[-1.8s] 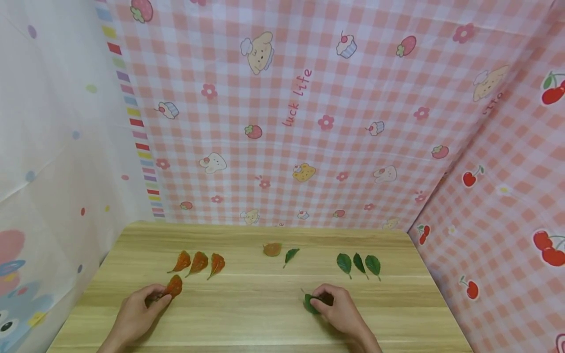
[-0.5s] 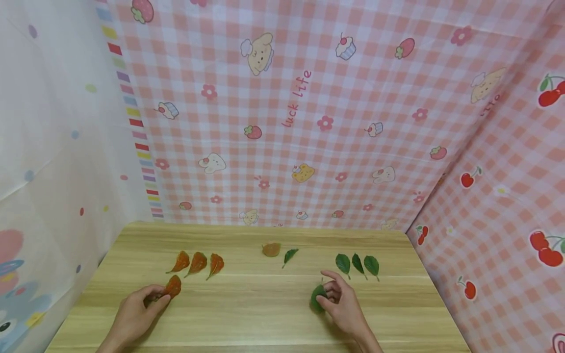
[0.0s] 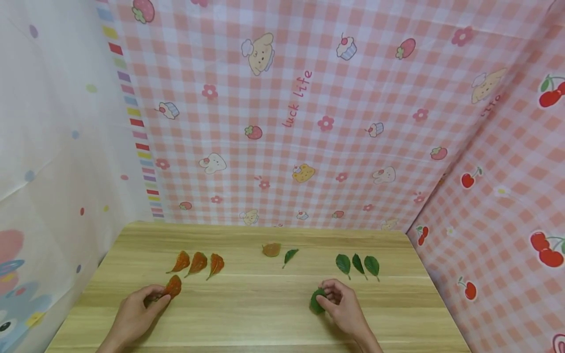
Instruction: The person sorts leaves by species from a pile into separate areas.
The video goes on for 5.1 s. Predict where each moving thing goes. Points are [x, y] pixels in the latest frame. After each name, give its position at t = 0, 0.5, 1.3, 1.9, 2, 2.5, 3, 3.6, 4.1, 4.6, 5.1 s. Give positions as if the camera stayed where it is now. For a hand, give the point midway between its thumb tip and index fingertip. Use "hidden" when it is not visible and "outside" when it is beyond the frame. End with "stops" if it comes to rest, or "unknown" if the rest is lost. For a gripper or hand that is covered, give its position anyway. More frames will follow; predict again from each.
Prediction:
broad green leaf: [316, 301] [316, 302] [318, 298] [323, 293] [325, 292] [345, 285] [375, 286] [379, 292] stops
right hand: [314, 288] [314, 291] [319, 287] [325, 288] [327, 288] [346, 284] [374, 286] [379, 292] stops

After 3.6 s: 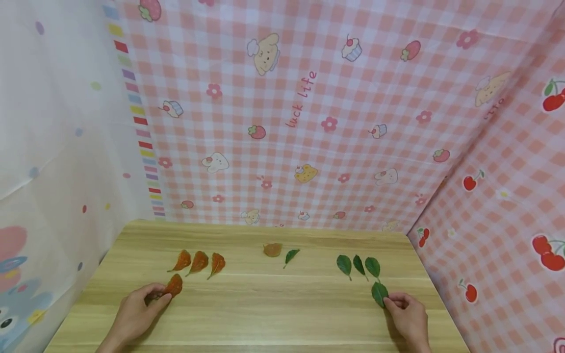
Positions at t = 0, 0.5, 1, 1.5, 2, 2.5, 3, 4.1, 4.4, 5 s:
left hand: [175, 287] [176, 287] [176, 286] [175, 286] [175, 286] [175, 286] [164, 273] [239, 260] [250, 257] [264, 246]
right hand: [379, 293] [381, 293] [380, 293] [381, 292] [382, 291] [383, 291] [376, 282] [313, 267] [305, 262] [297, 253]

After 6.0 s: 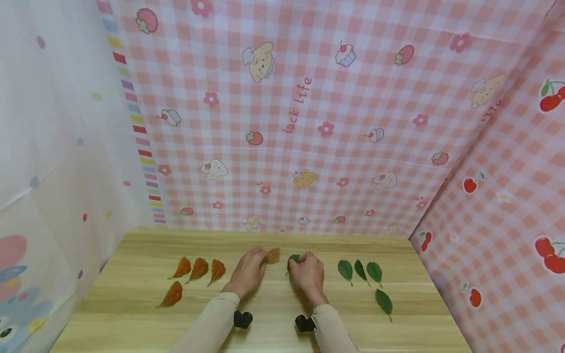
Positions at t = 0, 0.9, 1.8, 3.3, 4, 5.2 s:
orange-brown leaf: [273, 256] [266, 258] [253, 280] [203, 303] [200, 301] [199, 299]
narrow green leaf: [293, 260] [296, 267] [305, 286] [314, 303] [319, 305] [330, 304]
left hand: [267, 257] [267, 264] [254, 282] [203, 295] [199, 299] [196, 301]
right hand: [293, 257] [298, 263] [307, 280] [315, 296] [319, 298] [330, 298]

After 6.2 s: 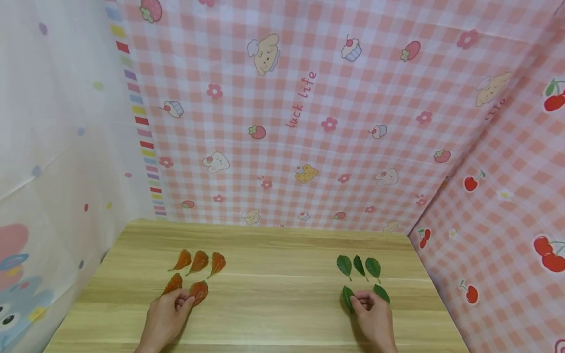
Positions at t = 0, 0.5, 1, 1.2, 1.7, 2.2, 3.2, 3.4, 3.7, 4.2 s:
narrow green leaf: [348, 298] [358, 296] [359, 296] [358, 295] stops
right hand: [347, 292] [357, 291] [360, 290] [359, 289] [357, 287] [358, 284] stops

